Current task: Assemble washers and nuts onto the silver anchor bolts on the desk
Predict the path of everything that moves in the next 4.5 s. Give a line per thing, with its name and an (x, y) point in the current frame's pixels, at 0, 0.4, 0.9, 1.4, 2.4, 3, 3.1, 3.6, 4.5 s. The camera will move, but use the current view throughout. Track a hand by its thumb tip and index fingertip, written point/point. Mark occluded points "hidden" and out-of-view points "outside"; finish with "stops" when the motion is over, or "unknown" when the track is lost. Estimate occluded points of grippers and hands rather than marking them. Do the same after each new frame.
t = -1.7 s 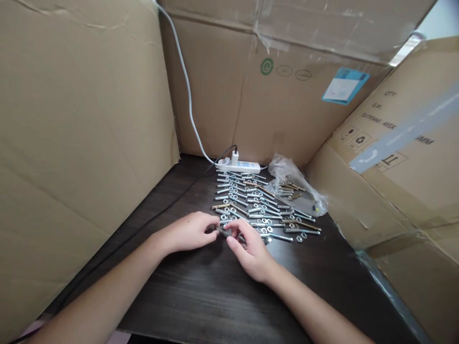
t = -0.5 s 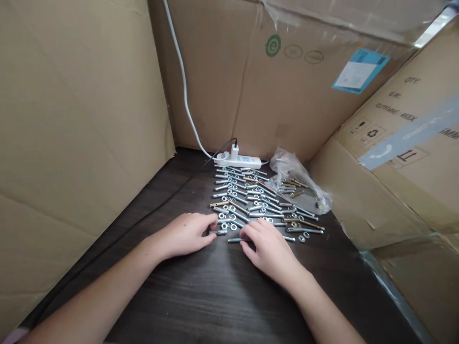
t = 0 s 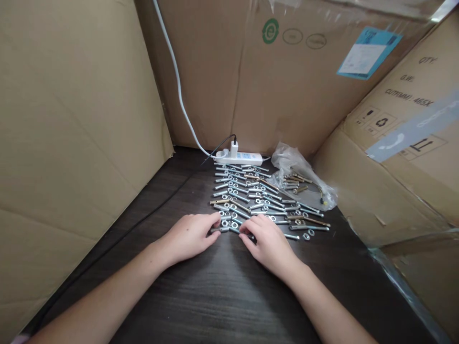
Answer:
gold anchor bolt: hidden hidden hidden hidden hidden hidden hidden (293, 191) (256, 224)
left hand: (217, 232)/(215, 232) (231, 250)/(234, 249) (232, 244)/(243, 240) (224, 218)/(228, 221) (224, 217)/(228, 221) (216, 207)/(220, 211) (217, 208)/(220, 213) (230, 215)/(239, 215) (239, 224)/(245, 222)
right hand: (243, 235)/(242, 236) (247, 231)/(246, 233) (251, 228)/(250, 232) (245, 241)/(244, 243) (268, 217)/(265, 222) (306, 193)/(300, 192) (305, 196)/(299, 193) (291, 196)/(287, 191) (256, 229)/(248, 221)

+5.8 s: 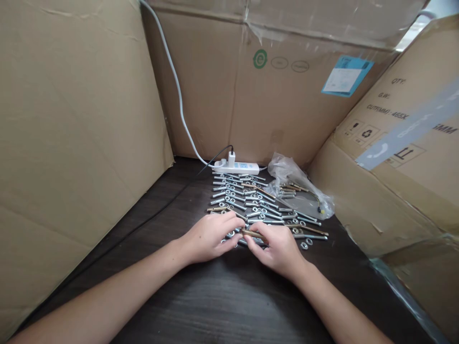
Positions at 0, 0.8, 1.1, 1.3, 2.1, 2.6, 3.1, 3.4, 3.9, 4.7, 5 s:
gold anchor bolt: (253, 234) (256, 237) (256, 237) (256, 238) (256, 239) (256, 239) (256, 239) (255, 239) (255, 239) (257, 243) (257, 244)
gold hex nut: (242, 231) (245, 236) (244, 235) (243, 236) (244, 237) (244, 236) (244, 237) (243, 238) (243, 238) (244, 240) (245, 242)
left hand: (240, 236)/(243, 233) (238, 237)/(244, 238) (239, 236)/(245, 239) (240, 235)/(244, 241) (240, 237)/(237, 248) (240, 236)/(243, 240) (239, 237)/(246, 240) (239, 236)/(241, 243) (237, 238)/(243, 241) (239, 242)/(244, 243) (240, 243)/(243, 245)
right hand: (249, 238)/(249, 237) (250, 241)/(261, 248) (250, 241)/(260, 248) (250, 242)/(260, 248) (250, 243)/(258, 248) (250, 242)/(259, 249) (250, 242)/(258, 248) (250, 243)/(253, 245) (250, 243)/(256, 248) (250, 247)/(258, 251) (251, 247)/(259, 252)

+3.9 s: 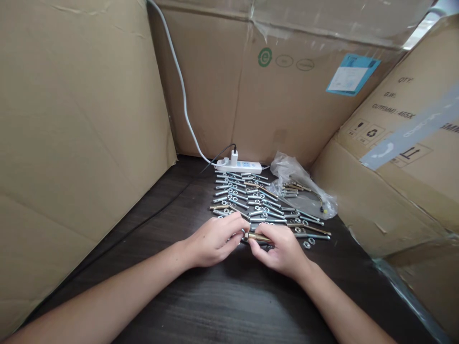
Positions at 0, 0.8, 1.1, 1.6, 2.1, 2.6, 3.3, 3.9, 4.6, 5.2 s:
left hand: (240, 236)/(246, 238) (242, 239)/(247, 240) (243, 240)/(246, 243) (242, 240)/(248, 239) (243, 241)/(245, 245) (242, 240)/(247, 242) (242, 239)/(246, 244) (242, 239)/(247, 243) (243, 240)/(239, 247) (243, 242)/(233, 249)

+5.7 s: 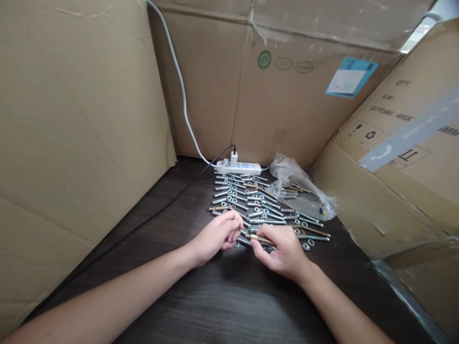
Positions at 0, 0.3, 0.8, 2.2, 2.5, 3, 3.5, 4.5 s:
gold anchor bolt: (260, 239) (259, 238) (257, 236) (319, 236) (332, 247) (325, 244) stops
gold anchor sleeve: hidden hidden hidden (319, 254) (323, 256) (319, 246) (316, 247) (310, 248)
left hand: (240, 224)/(240, 232) (248, 231)/(242, 241) (250, 228)/(241, 241) (318, 259)/(306, 255) (322, 264)/(313, 258) (318, 248)/(311, 243) (339, 283)/(333, 274) (283, 280)/(287, 282)
right hand: (254, 242)/(262, 247) (254, 242)/(259, 248) (249, 240)/(247, 240) (334, 241)/(332, 243) (343, 250)/(336, 251) (341, 246)/(332, 246) (337, 241)/(331, 241) (332, 219)/(327, 220)

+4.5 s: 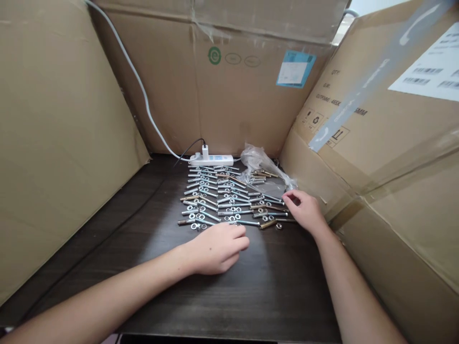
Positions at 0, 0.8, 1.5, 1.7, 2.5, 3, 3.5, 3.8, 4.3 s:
silver anchor bolt with nut: hidden hidden (259, 186) (262, 183) (224, 217) (223, 222) stops
left hand: (236, 252)/(238, 252) (212, 237)/(216, 239) (211, 235)/(216, 238) (210, 232)/(217, 234) (214, 221)/(218, 218) (215, 219)/(211, 227) (213, 225)/(217, 221) (215, 222)/(214, 225) (209, 225)/(218, 223)
right hand: (285, 198)/(283, 200) (263, 184)/(257, 182) (259, 187)/(258, 186) (258, 187)/(257, 184) (221, 222)/(218, 217) (218, 228)/(215, 223) stops

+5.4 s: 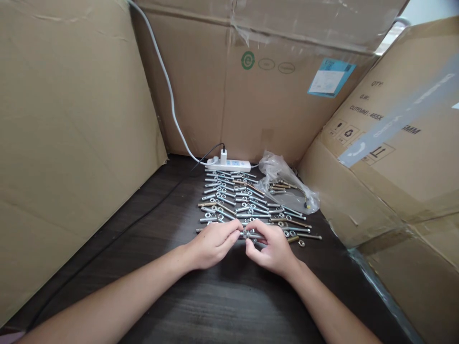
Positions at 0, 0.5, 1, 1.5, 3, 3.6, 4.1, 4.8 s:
left hand: (239, 233)/(240, 241) (238, 232)/(246, 236) (240, 233)/(245, 236) (241, 235)/(237, 245) (239, 234)/(246, 235) (241, 235)/(240, 243) (239, 236)/(246, 233) unknown

